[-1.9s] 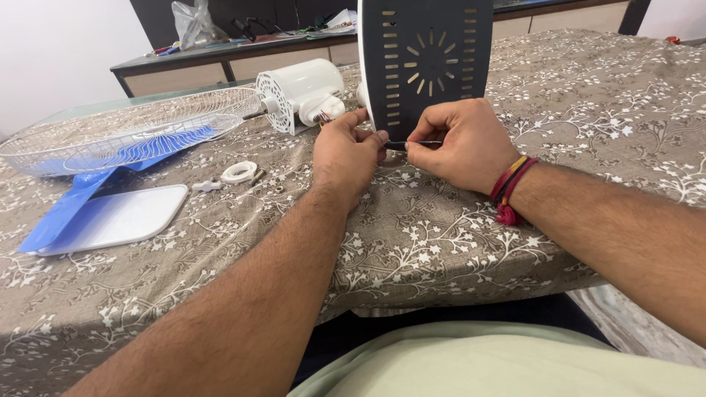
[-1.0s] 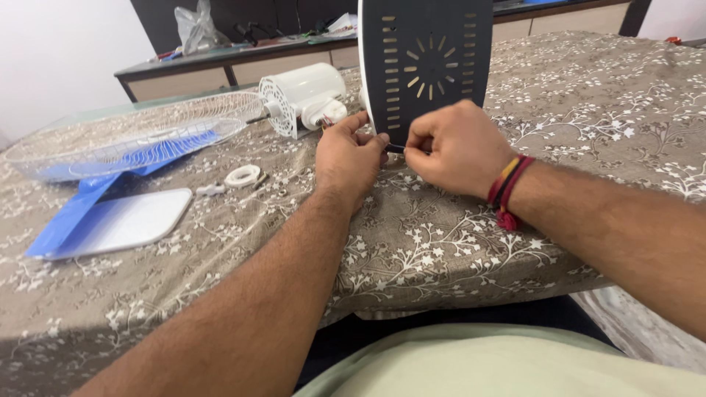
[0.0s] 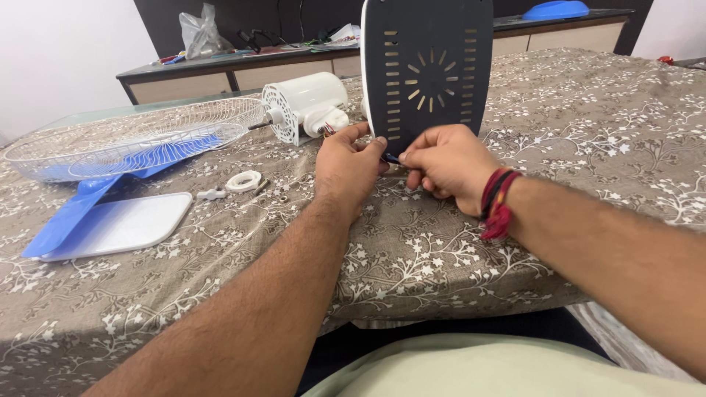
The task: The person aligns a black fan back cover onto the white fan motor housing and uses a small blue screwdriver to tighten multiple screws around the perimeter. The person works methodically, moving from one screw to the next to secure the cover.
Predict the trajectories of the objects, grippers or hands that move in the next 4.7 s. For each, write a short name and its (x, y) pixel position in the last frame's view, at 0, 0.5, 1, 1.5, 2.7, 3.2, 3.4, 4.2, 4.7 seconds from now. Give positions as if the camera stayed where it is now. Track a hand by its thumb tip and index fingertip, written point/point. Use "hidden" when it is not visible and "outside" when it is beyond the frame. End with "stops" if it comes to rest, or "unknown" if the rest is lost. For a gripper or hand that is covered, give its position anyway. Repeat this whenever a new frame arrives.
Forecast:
small blue screwdriver: (398, 161) (406, 153) (392, 162) (428, 159) (407, 157) (405, 164) (402, 163) (393, 159) (409, 152)
right hand: (403, 157)/(405, 162) (400, 156)/(402, 152) (396, 158)/(393, 168) (419, 135)/(412, 143) (417, 158)/(416, 154) (416, 163)/(416, 163) (413, 164)/(421, 167) (399, 161)/(399, 159) (414, 152)/(414, 148)

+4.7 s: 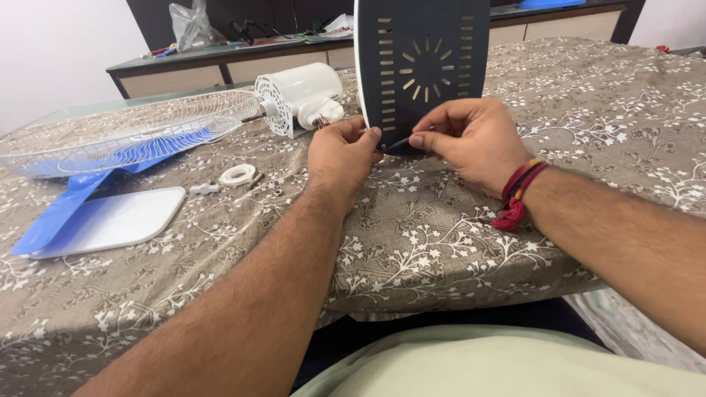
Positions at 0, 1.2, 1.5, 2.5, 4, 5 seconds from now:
small blue screwdriver: (408, 140) (403, 141) (394, 145) (416, 120) (390, 153) (419, 161)
right hand: (413, 139)/(413, 136) (415, 143)/(410, 140) (409, 149)/(404, 145) (404, 132)/(408, 129) (397, 150)/(399, 155) (402, 145)/(398, 151)

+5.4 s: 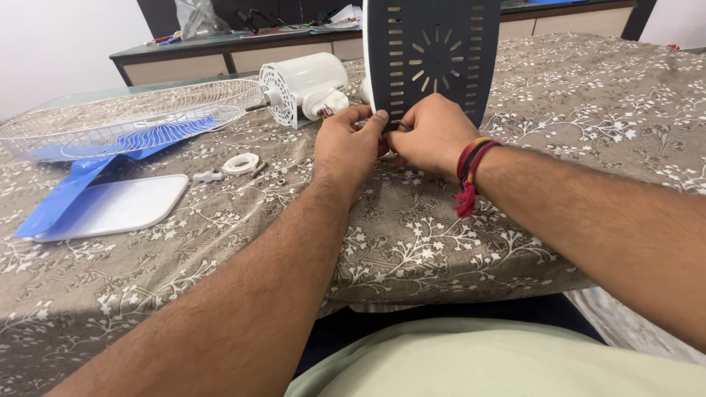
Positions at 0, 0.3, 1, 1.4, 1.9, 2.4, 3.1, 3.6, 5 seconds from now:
small blue screwdriver: (399, 128) (403, 120) (395, 119) (389, 130) (411, 143) (433, 154) (407, 150) hidden (412, 143)
right hand: (388, 139)/(399, 153) (388, 132)/(390, 146) (382, 143)/(402, 147) (388, 143)/(400, 144) (422, 102)/(404, 117) (450, 156)/(448, 155) (424, 149)/(423, 151) (416, 149)/(416, 155) (425, 144)/(425, 141)

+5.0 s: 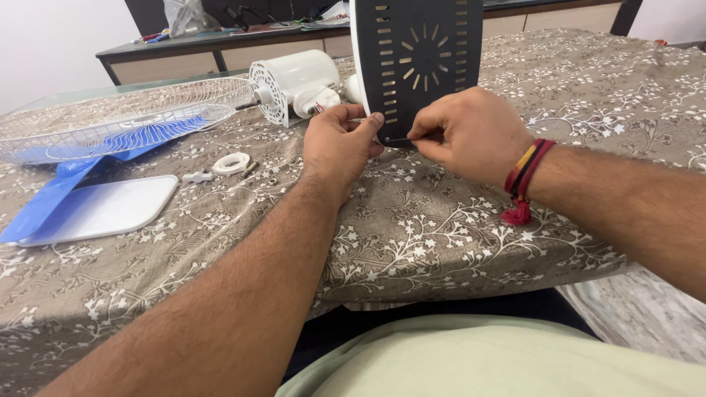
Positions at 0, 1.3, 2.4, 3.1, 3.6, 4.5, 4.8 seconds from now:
fan base with black vented cover: (420, 58) (419, 59) (415, 51) (406, 50) stops
small blue screwdriver: (406, 139) (389, 144) (408, 141) (420, 161) (415, 150) (395, 151) (389, 151)
right hand: (419, 140)/(418, 137) (398, 146)/(393, 150) (421, 139)/(428, 144) (435, 161)/(433, 163) (429, 159)/(431, 157) (406, 168)/(407, 173) (403, 150)/(403, 157)

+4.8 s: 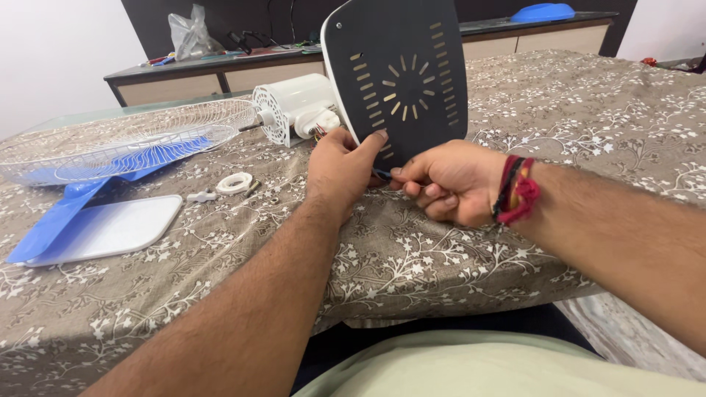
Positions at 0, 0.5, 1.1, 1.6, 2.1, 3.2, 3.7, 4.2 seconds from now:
small blue screwdriver: (386, 174) (422, 161) (434, 162) (418, 170) (420, 168) (409, 178) (393, 173) (379, 169)
left hand: (380, 133)/(369, 150) (384, 133)/(373, 143) (389, 150)/(372, 140) (390, 146)/(375, 141) (387, 140)/(376, 142) (384, 139)/(374, 141) stops
right hand: (400, 173)/(400, 180) (428, 163)/(417, 166) (442, 164)/(432, 162) (432, 176)/(427, 172) (434, 177)/(433, 175) (426, 186)/(418, 186) (417, 178)/(408, 188) (387, 174)/(384, 177)

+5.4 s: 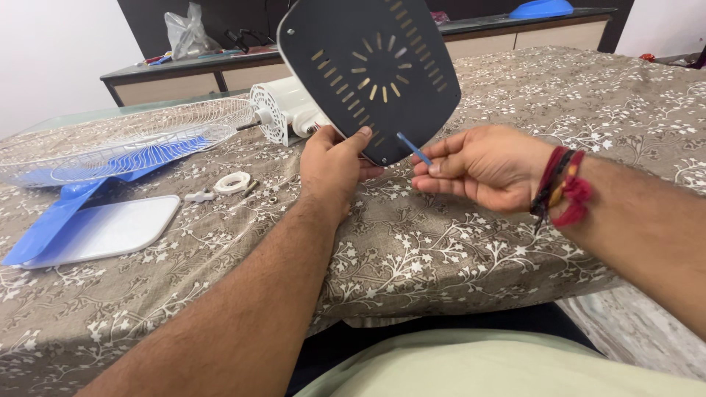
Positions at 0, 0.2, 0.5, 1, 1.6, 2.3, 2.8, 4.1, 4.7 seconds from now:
fan base with black vented cover: (372, 68) (347, 60) (315, 61) (318, 63) (326, 60) (326, 63) (325, 61) (348, 63) (404, 84)
small blue screwdriver: (420, 154) (412, 147) (390, 149) (383, 150) (378, 147) (371, 142) (367, 139) (393, 152) (412, 172)
left hand: (364, 128)/(363, 133) (353, 124)/(350, 122) (351, 121)/(338, 119) (348, 120)/(339, 123) (344, 116)/(342, 123) (329, 115)/(342, 124) (332, 114)/(342, 131) (349, 117)/(351, 128) (385, 133)/(373, 138)
right hand: (428, 162)/(416, 160) (424, 157)/(417, 161) (403, 159)/(403, 158) (398, 161)/(399, 159) (394, 160)/(394, 157) (385, 156)/(389, 155) (369, 161)/(373, 169) (406, 157)/(413, 161) (433, 173)/(438, 180)

